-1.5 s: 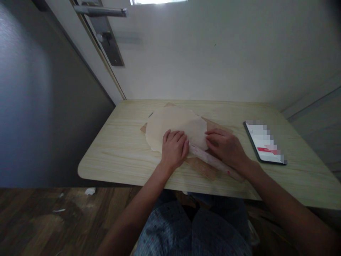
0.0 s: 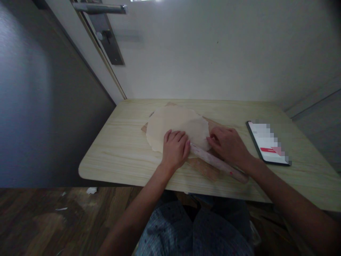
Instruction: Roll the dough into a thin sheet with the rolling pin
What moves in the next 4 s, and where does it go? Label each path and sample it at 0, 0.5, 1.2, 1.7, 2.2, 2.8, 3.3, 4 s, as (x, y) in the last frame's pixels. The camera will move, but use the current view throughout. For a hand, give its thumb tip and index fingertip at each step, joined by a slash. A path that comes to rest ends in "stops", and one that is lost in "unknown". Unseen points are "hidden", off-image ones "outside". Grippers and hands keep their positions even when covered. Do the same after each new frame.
right hand: (209, 138)/(211, 140) (207, 138)/(206, 140) (204, 137)/(207, 138) (209, 135)/(208, 137) (201, 136)/(206, 136) (209, 131)/(210, 135) (205, 132)/(206, 136) (210, 129)/(210, 135)

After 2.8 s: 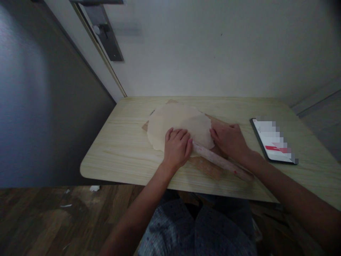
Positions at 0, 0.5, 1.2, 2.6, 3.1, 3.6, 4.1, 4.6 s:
right hand: (212, 129)/(213, 133) (208, 130)/(209, 134) (213, 127)/(213, 133) (216, 128)/(218, 134) (218, 129)/(220, 136) (222, 128)/(222, 129) (206, 125)/(209, 126) (212, 133)/(218, 133)

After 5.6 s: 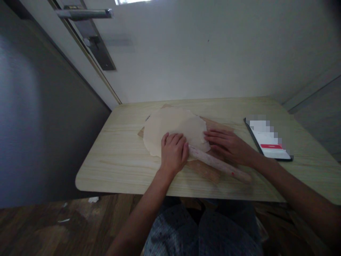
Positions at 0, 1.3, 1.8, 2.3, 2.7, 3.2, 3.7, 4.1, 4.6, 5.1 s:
wooden rolling pin: (210, 161) (210, 159) (207, 141) (205, 131) (205, 133) (206, 139) (207, 139) (205, 132) (204, 127) (204, 128)
left hand: (186, 143)/(188, 141) (188, 143)/(187, 136) (198, 124)/(193, 118) (201, 107)/(195, 109) (197, 113)/(193, 113) (196, 127)/(192, 126) (195, 128)/(192, 123) (197, 114)/(192, 115) (199, 103)/(193, 110) (196, 109)/(193, 113)
right hand: (211, 146)/(203, 140) (214, 167)/(207, 149) (210, 146)/(212, 129) (213, 120)/(213, 113) (212, 123)/(213, 116) (213, 138)/(210, 129) (212, 137)/(210, 125) (213, 121)/(212, 112) (214, 113)/(214, 109) (215, 114)/(214, 114)

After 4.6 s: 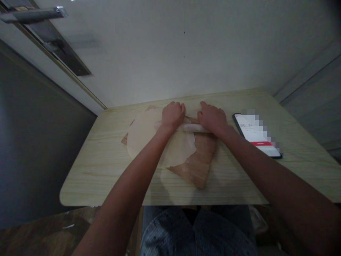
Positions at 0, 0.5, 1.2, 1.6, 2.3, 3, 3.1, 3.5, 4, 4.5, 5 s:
wooden rolling pin: (191, 127) (191, 129) (192, 142) (190, 132) (190, 122) (190, 121) (190, 122) (190, 127) (191, 131) (190, 124) (189, 119)
left hand: (183, 104)/(180, 110) (180, 110)/(179, 114) (180, 133)/(178, 129) (182, 124)/(179, 119) (182, 104)/(178, 106) (180, 105)/(178, 107) (180, 108)/(177, 109) (182, 119)/(177, 112) (183, 123)/(177, 115) (182, 110)/(177, 109) (181, 98)/(176, 99)
right hand: (200, 113)/(201, 107) (200, 114)/(200, 113) (194, 144)/(193, 130) (193, 125)/(193, 114) (192, 107)/(193, 102) (190, 106)/(194, 107) (191, 108)/(194, 109) (192, 118)/(193, 118) (193, 123)/(193, 117) (192, 113)/(194, 111) (189, 103)/(194, 102)

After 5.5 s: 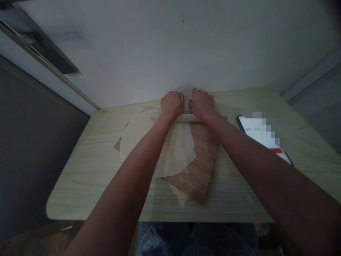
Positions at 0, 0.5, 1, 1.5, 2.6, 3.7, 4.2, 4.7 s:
wooden rolling pin: (188, 117) (187, 122) (187, 130) (188, 137) (187, 120) (187, 121) (187, 127) (187, 136)
left hand: (181, 92)/(177, 99) (176, 106)/(173, 107) (175, 120)/(171, 119) (176, 131)/(168, 119) (177, 107)/(171, 99) (177, 108)/(172, 108) (177, 117)/(172, 117) (177, 130)/(169, 120)
right hand: (189, 97)/(192, 95) (191, 108)/(194, 107) (191, 121)/(191, 123) (190, 131)/(192, 129) (191, 108)/(192, 109) (189, 109)/(190, 109) (189, 118)/(189, 120) (187, 131)/(189, 127)

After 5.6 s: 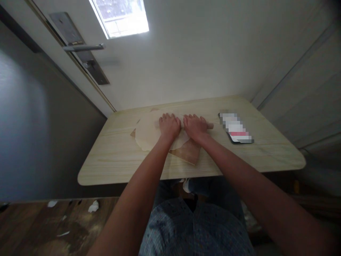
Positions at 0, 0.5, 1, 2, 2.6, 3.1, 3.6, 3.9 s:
wooden rolling pin: (184, 126) (184, 120) (185, 117) (184, 121) stops
left hand: (177, 118)/(173, 116) (177, 111)/(175, 114) (177, 107)/(175, 110) (177, 113)/(175, 115) stops
right hand: (186, 118)/(185, 119) (186, 112)/(187, 115) (186, 109)/(186, 111) (185, 114)/(186, 118) (185, 117)/(186, 120) (185, 114)/(186, 118) stops

